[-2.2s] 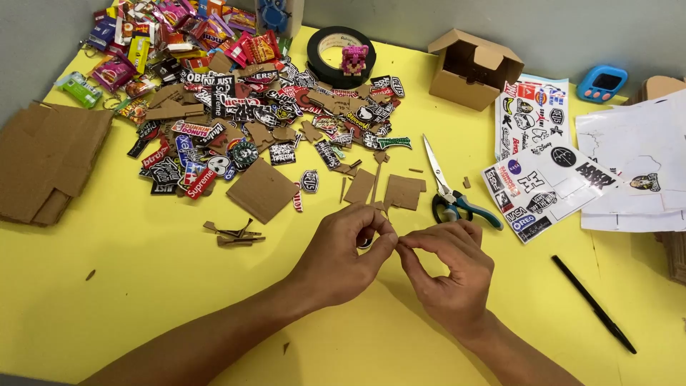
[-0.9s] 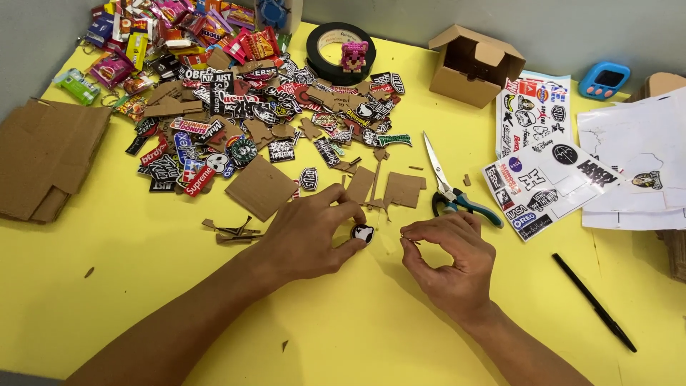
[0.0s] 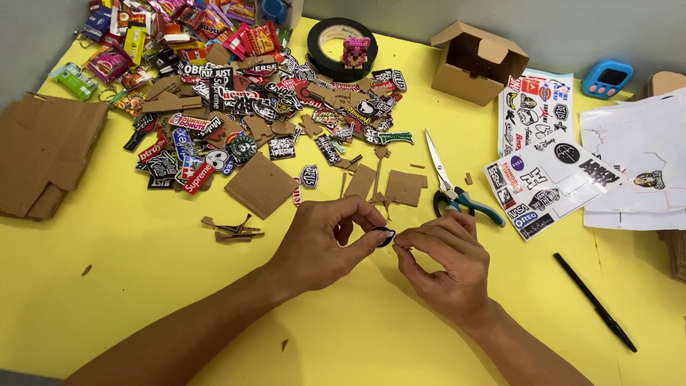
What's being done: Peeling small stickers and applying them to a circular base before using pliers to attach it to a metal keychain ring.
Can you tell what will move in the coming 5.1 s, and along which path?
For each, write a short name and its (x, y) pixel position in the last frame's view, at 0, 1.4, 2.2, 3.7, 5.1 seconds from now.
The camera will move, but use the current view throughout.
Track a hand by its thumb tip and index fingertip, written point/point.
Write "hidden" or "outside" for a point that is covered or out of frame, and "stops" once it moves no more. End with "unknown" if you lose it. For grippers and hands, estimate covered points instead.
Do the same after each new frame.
round black-and-white sticker charm: (384, 237) (384, 240) (387, 240) (387, 238) (389, 255)
metal keychain ring: (397, 244) (395, 248) hidden (403, 254) (408, 253)
left hand: (383, 236)/(380, 227) (383, 236)/(383, 232) (384, 237)/(381, 236) (385, 234)/(385, 223) (391, 242)/(392, 252)

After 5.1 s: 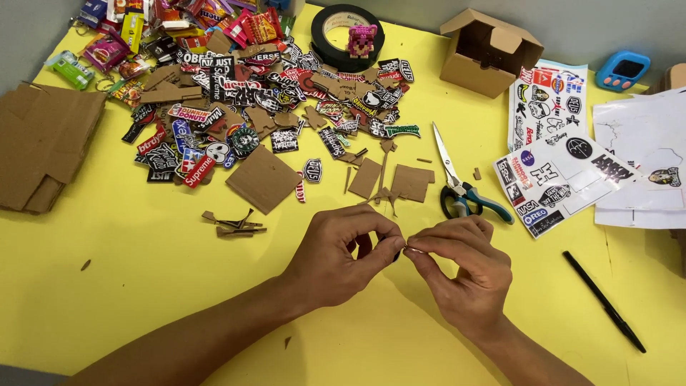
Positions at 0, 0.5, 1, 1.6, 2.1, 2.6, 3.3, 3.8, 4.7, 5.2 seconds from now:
round black-and-white sticker charm: (396, 254) (395, 258) (400, 239) (403, 242) (406, 243) hidden hidden hidden hidden hidden
metal keychain ring: (415, 251) (417, 251) (422, 245) (426, 254) (426, 250) (427, 251) (426, 252) (428, 251) stops
left hand: (398, 240)/(399, 250) (401, 243)/(402, 251) (396, 236)/(398, 233) (399, 244)/(393, 242) (396, 244)/(403, 242) (393, 243)/(405, 243) (389, 241)/(406, 245) (389, 241)/(408, 247) (393, 236)/(401, 239) (398, 243)/(407, 247)
right hand: (406, 247)/(413, 246) (406, 246)/(413, 248) (414, 244)/(421, 247) (419, 245)/(424, 256) (418, 242)/(425, 253) (420, 243)/(429, 255) (418, 246)/(427, 258) (421, 247)/(428, 263) (419, 253)/(426, 255) (423, 250)/(425, 251)

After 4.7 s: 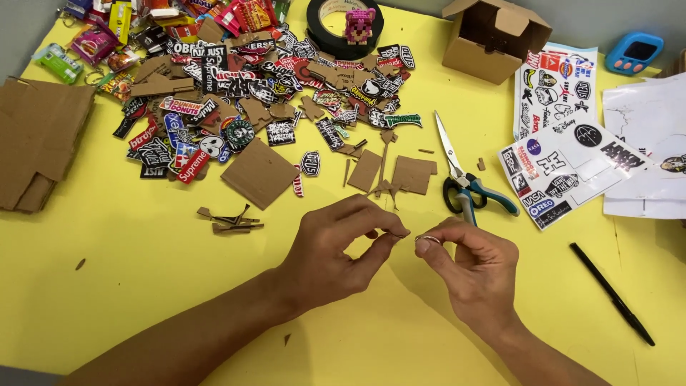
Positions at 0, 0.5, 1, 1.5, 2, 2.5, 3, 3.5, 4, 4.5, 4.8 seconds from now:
left hand: (391, 229)/(400, 231) (396, 236)/(406, 240) (399, 236)/(408, 242) (397, 236)/(408, 243) (398, 234)/(407, 243) (399, 232)/(406, 243) stops

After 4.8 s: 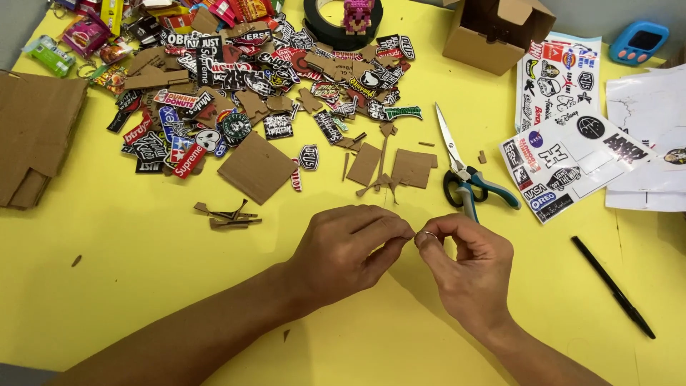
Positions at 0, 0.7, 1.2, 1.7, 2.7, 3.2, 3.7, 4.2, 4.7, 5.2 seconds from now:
metal keychain ring: (426, 237) (425, 239) (429, 243) (423, 240) (404, 241) (409, 233) (401, 235) (398, 236) hidden hidden
left hand: (402, 226)/(404, 234) (400, 229)/(403, 236) (408, 239)/(410, 239) (402, 227)/(411, 234) (393, 229)/(401, 234) (395, 224)/(397, 231) (393, 224)/(395, 235) (393, 229)/(399, 232) (394, 227)/(388, 234) (398, 228)/(392, 235)
right hand: (425, 237)/(422, 241) (424, 235)/(420, 241) (428, 239)/(427, 240) (421, 238)/(422, 243) (410, 234)/(410, 231) (405, 244)/(408, 219) (404, 228)/(405, 232) (404, 231)/(404, 242) (406, 229)/(406, 242) (410, 233)/(408, 244)

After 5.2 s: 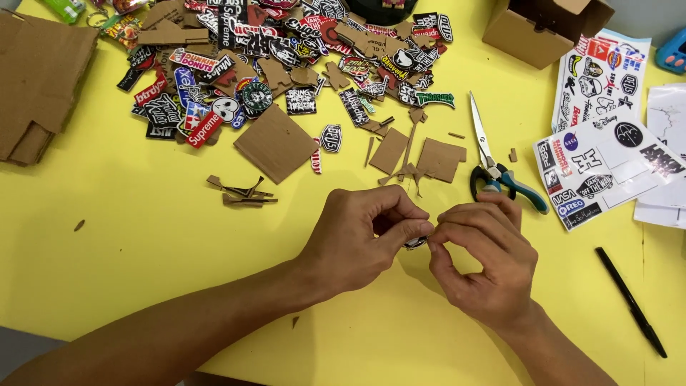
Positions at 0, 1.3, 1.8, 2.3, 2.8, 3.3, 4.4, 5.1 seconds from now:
round black-and-white sticker charm: (416, 240) (421, 233) (420, 230) (418, 232) (415, 232) (416, 230) (419, 226) (421, 227)
metal keychain ring: hidden (428, 239) (430, 237) (435, 235) (429, 238) (427, 239) (428, 231) (434, 225)
left hand: (428, 225)/(420, 232) (431, 215)/(429, 219) (431, 214)/(425, 219) (431, 215)/(423, 222) (426, 214)/(420, 223) (426, 212)/(422, 222) (428, 206)/(424, 217) (431, 209)/(426, 217)
right hand: (439, 231)/(436, 242) (427, 249)/(447, 216) (433, 236)/(442, 231) (438, 229)/(441, 229) (433, 233)/(436, 231) (433, 235)/(433, 232) (434, 232)/(439, 216) (435, 228)/(444, 222)

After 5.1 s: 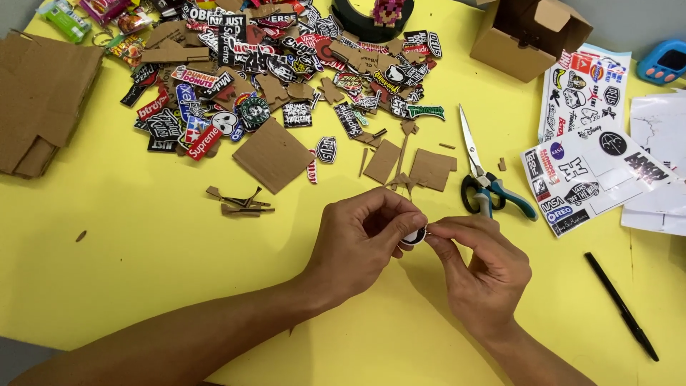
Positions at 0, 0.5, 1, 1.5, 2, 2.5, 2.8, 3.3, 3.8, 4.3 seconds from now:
metal keychain ring: (427, 233) (429, 237) (429, 240) (430, 244) (433, 247) (440, 243) stops
left hand: (423, 217)/(418, 224) (423, 220)/(418, 227) (422, 222)/(417, 233) (424, 223)/(417, 234) (427, 227)/(421, 235) (424, 230)/(431, 229) (425, 234)/(432, 223) (425, 230)/(427, 224) (425, 229)/(426, 226) (417, 225)/(422, 208)
right hand: (427, 236)/(436, 229) (432, 233)/(436, 238) (434, 232)/(431, 243) (429, 239)/(434, 241) (433, 240)/(437, 240) (436, 244)/(443, 238) (440, 245)/(446, 240) (449, 239)/(446, 245) (446, 236)/(443, 242) (436, 242)/(435, 242)

